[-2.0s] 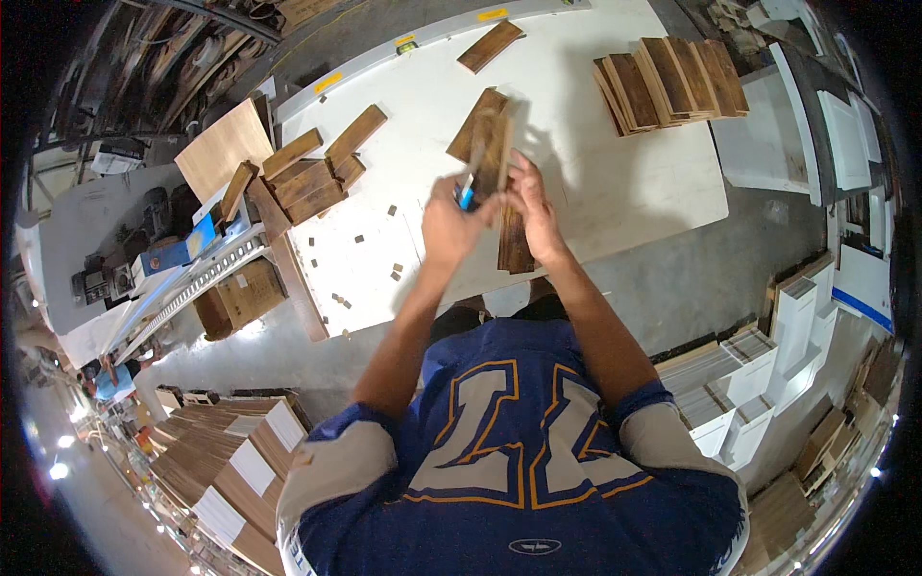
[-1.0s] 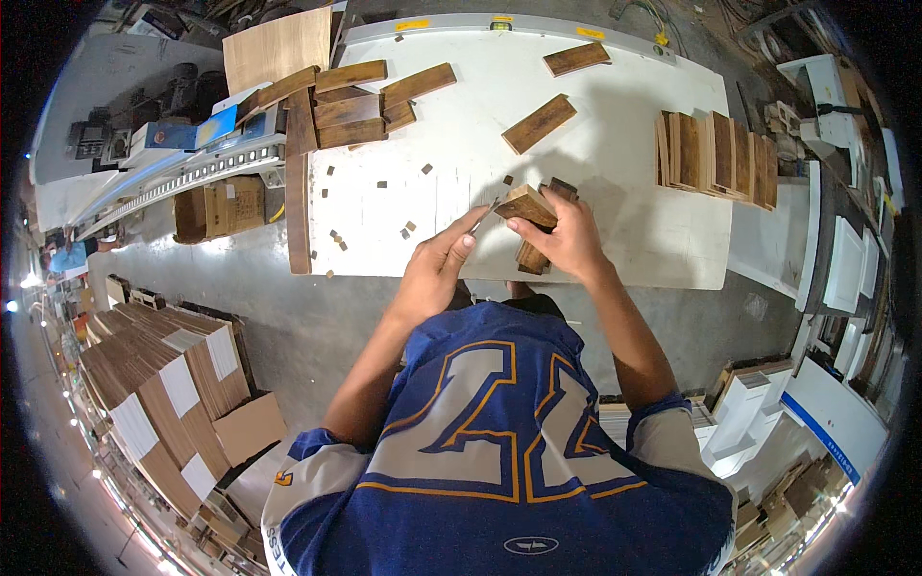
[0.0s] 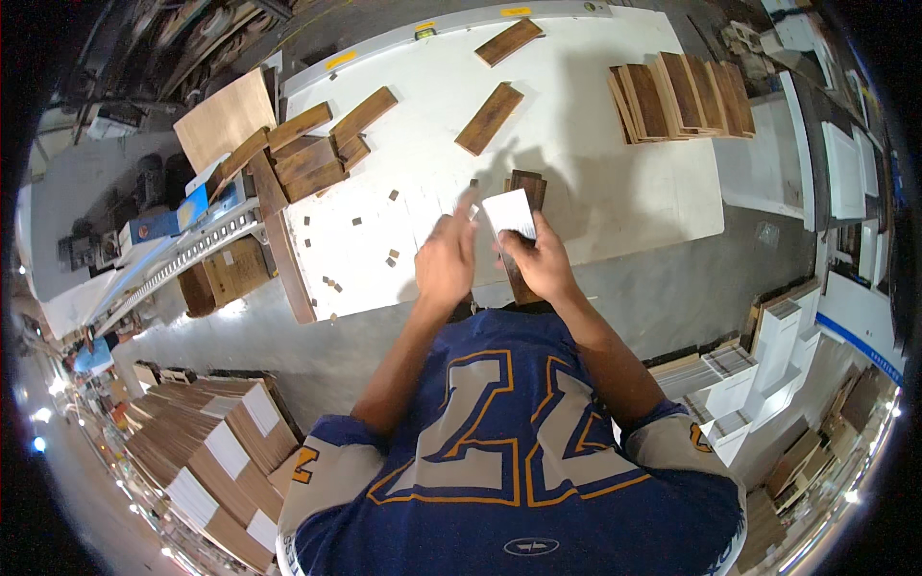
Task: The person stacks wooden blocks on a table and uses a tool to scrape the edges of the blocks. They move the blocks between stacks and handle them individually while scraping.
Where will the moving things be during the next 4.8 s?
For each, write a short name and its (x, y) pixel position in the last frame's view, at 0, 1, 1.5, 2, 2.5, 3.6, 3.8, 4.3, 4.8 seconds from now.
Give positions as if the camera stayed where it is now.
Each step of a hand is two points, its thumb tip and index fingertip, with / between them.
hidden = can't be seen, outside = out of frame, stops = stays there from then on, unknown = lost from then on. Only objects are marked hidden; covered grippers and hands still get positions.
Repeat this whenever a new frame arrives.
blue utility knife: (467, 204) (473, 181) (430, 214) (414, 241) (401, 252) (459, 139) (481, 116) (481, 207) (414, 228)
brown wooden block: (510, 217) (496, 156) (470, 201) (452, 223) (470, 243) (531, 210) (524, 204) (514, 255) (514, 255)
brown wooden block: (488, 118) (488, 118) (488, 118) (488, 118) (488, 118) (488, 118) (493, 117) (514, 166) (471, 209)
left hand: (466, 217)/(463, 190) (501, 197)/(466, 176) (429, 241)/(425, 210) (416, 268)/(415, 239) (403, 263)/(402, 246) (475, 156)/(444, 140) (500, 147)/(461, 126) (514, 218)/(480, 190) (428, 255)/(405, 216)
right hand: (497, 238)/(502, 224) (522, 185)/(526, 161) (457, 206)/(470, 198) (443, 231)/(467, 212) (457, 266)/(469, 239) (503, 225)/(542, 202) (496, 220)/(547, 195) (534, 176)/(513, 162) (471, 214)/(482, 199)

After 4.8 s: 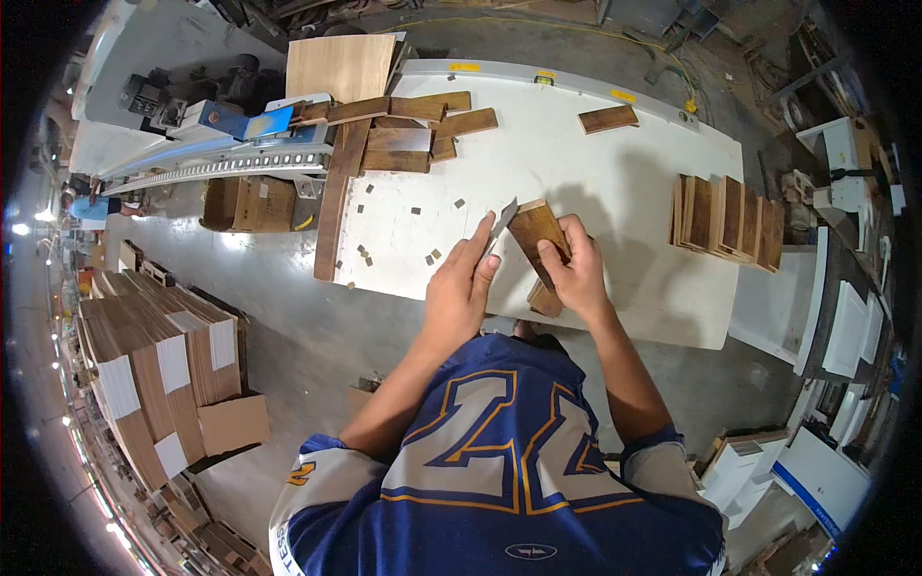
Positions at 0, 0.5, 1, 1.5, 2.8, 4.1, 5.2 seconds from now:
blue utility knife: (498, 228) (510, 252) (504, 256) (520, 257) (450, 206) stops
brown wooden block: (540, 238) (555, 245) (550, 257) (553, 259) (563, 282) (548, 283) (570, 283)
small stack of wooden blocks: (545, 300) (545, 300) (545, 300) (545, 300) (562, 275) (555, 284) (571, 281)
left hand: (497, 256)/(490, 217) (499, 279)/(500, 245) (483, 275)/(483, 252) (512, 280)/(513, 241) (552, 269)/(543, 265) (589, 248)/(565, 240) (574, 248)/(559, 218)
right hand: (536, 242)/(549, 235) (534, 258)/(565, 248) (533, 274)/(560, 259) (546, 254)/(556, 250) (590, 274)/(568, 266) (584, 326)/(557, 303) (625, 314)/(591, 309)

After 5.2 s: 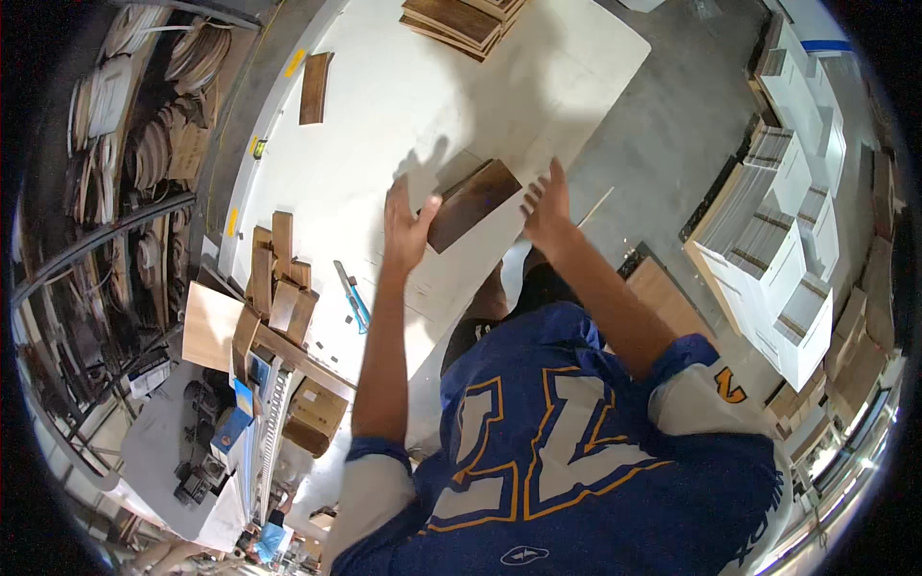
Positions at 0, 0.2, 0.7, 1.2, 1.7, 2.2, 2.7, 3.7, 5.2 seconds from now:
brown wooden block: (474, 206) (467, 206) (455, 187) (419, 68) (428, 68) (438, 27) (448, 6) hidden hidden
small stack of wooden blocks: (473, 204) (467, 206) (459, 186) (424, 67) (440, 66) (442, 51) (442, 51) (421, 61) (424, 67)
large stack of wooden blocks: (461, 19) (461, 19) (461, 19) (461, 19) (461, 19) (461, 19) (461, 19) outside outside
left hand: (431, 196)/(402, 185) (466, 193)/(445, 170) (439, 177)/(449, 178) (396, 72)/(415, 74) (395, 49)/(388, 55) (404, 12)/(391, 14) (402, 78)/(368, 108) (452, 87)/(392, 91) (454, 86)/(408, 114)
right hand: (543, 153)/(526, 179) (499, 200)/(492, 210) (439, 161)/(440, 154) (431, 94)/(454, 75) (435, 112)/(448, 114) (446, 81)/(463, 68) (464, 94)/(494, 52) outside outside

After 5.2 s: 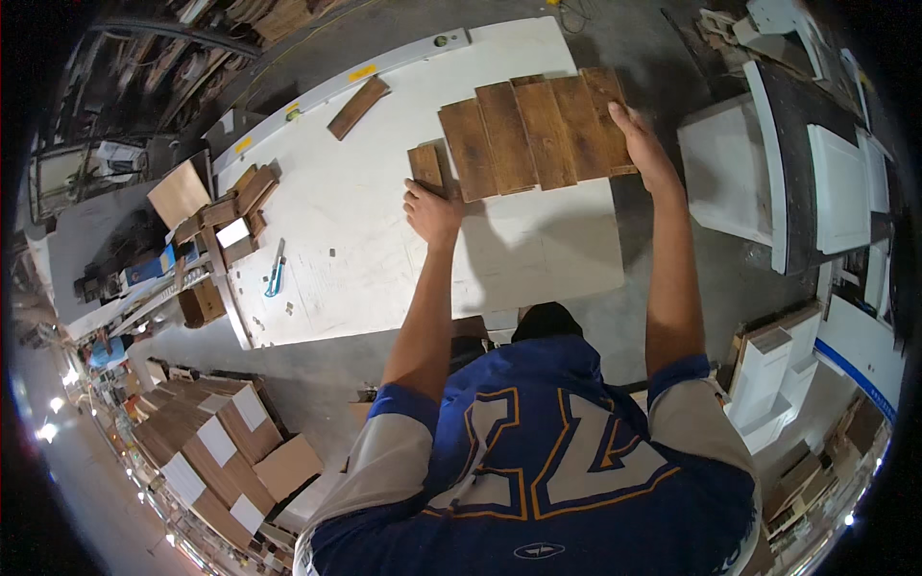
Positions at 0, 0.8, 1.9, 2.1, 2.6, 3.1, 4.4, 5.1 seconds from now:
small stack of wooden blocks: (428, 171) (480, 146) (461, 152) (459, 154) (450, 155) (433, 153) (453, 175) (498, 160)
left hand: (454, 189)/(405, 182) (472, 144)/(425, 145) (435, 124)/(463, 124) (432, 129)/(460, 127) (411, 116)/(436, 120) (415, 42)/(450, 50) (427, 177)/(453, 169) (394, 276)/(374, 262)
right hand: (611, 101)/(612, 105) (628, 92)/(619, 100) (616, 97)/(589, 100) (618, 98)/(597, 101) (648, 131)/(623, 129) (548, 187)/(529, 184) (531, 228)/(504, 223) (474, 258)/(464, 266)

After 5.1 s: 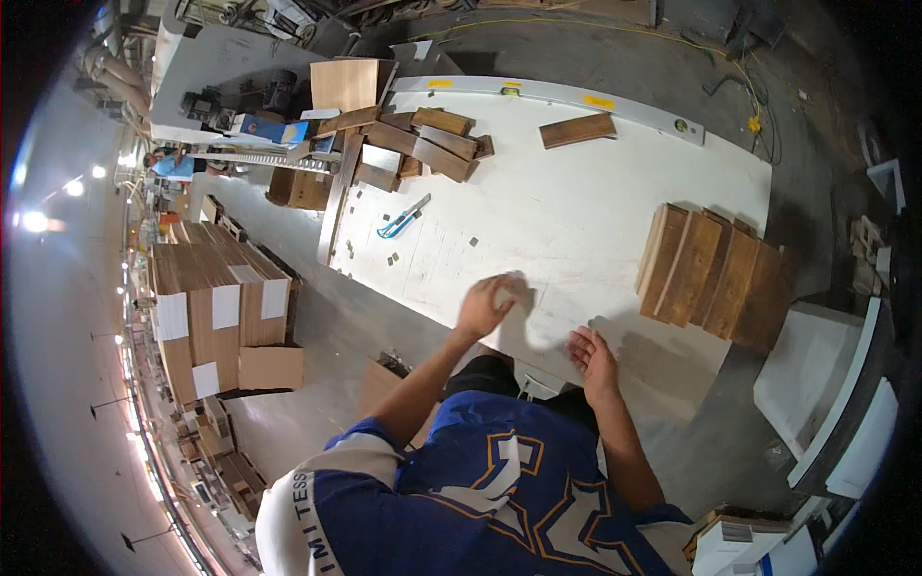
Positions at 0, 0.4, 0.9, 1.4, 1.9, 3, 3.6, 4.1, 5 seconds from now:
dark wooden block: hidden hidden (442, 172) (462, 240) (469, 277) (449, 274) stops
brown wooden block: hidden hidden (456, 153) (456, 153) (456, 153) (541, 244) (480, 218) (462, 216) (457, 218)
dark wooden block: hidden hidden hidden (387, 108) (463, 136) (459, 263) (447, 258) stops
brown wooden block: hidden hidden (468, 152) (468, 152) (468, 152) (468, 152) (491, 171) (472, 212) (459, 216)
left hand: (514, 298)/(503, 273) (418, 235)/(407, 215) (369, 177)/(355, 160) (397, 126)/(402, 100) (467, 154)/(474, 123) (450, 278)/(464, 245) (476, 190)/(476, 160) (415, 154)/(420, 133) (388, 128)/(384, 104)
right hand: (594, 330)/(578, 329) (478, 242)/(499, 216) (477, 206)/(479, 166) (495, 276)/(497, 240) (496, 308)/(497, 276) (537, 270)/(562, 244) (493, 231)/(495, 210) (478, 221)/(479, 206) (469, 229)/(470, 204)

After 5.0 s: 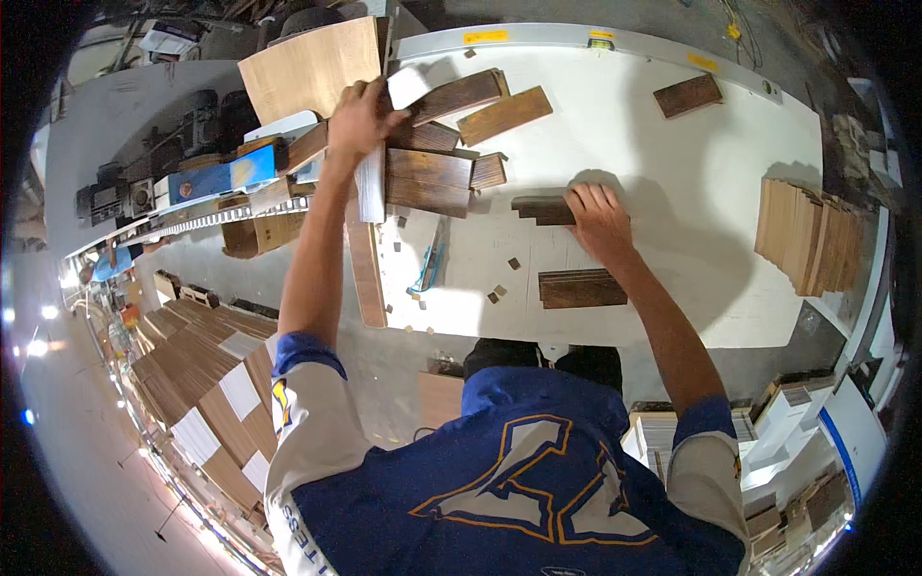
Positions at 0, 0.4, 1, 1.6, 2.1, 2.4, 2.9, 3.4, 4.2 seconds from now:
brown wooden block: (565, 219) (572, 220) (585, 220) (585, 221) (566, 224) (558, 223) (545, 218) (537, 219) (564, 236)
golden brown wooden block: (506, 115) (506, 115) (506, 115) (506, 115) (506, 115) (506, 115) (521, 124) (583, 166) (570, 185)
dark wooden block: (454, 96) (454, 96) (454, 96) (454, 96) (454, 96) (517, 79) (613, 100) stops
brown wooden block: (360, 115) (498, 169) (586, 196) hidden hidden hidden hidden hidden hidden
brown wooden block: hidden (269, 196) (290, 185) (572, 196) hidden hidden hidden hidden hidden
brown wooden block: (305, 147) (305, 147) (305, 147) (409, 90) (556, 180) (567, 190) (575, 196) hidden hidden
left hand: (411, 116)/(389, 83) (511, 182)/(510, 171) (327, 175)/(293, 169) (446, 98)/(419, 71) (559, 184)/(562, 169) (490, 104)/(459, 74) (508, 143)/(484, 83) (585, 153)/(580, 144) (485, 188)/(486, 151)
right hand: (571, 224)/(569, 194) (573, 229)/(570, 179) (580, 227)/(579, 184) (577, 230)/(582, 185) (559, 229)/(571, 172) (556, 231)/(567, 180) (549, 229)/(562, 178) (555, 229)/(562, 186) (566, 242)/(580, 180)

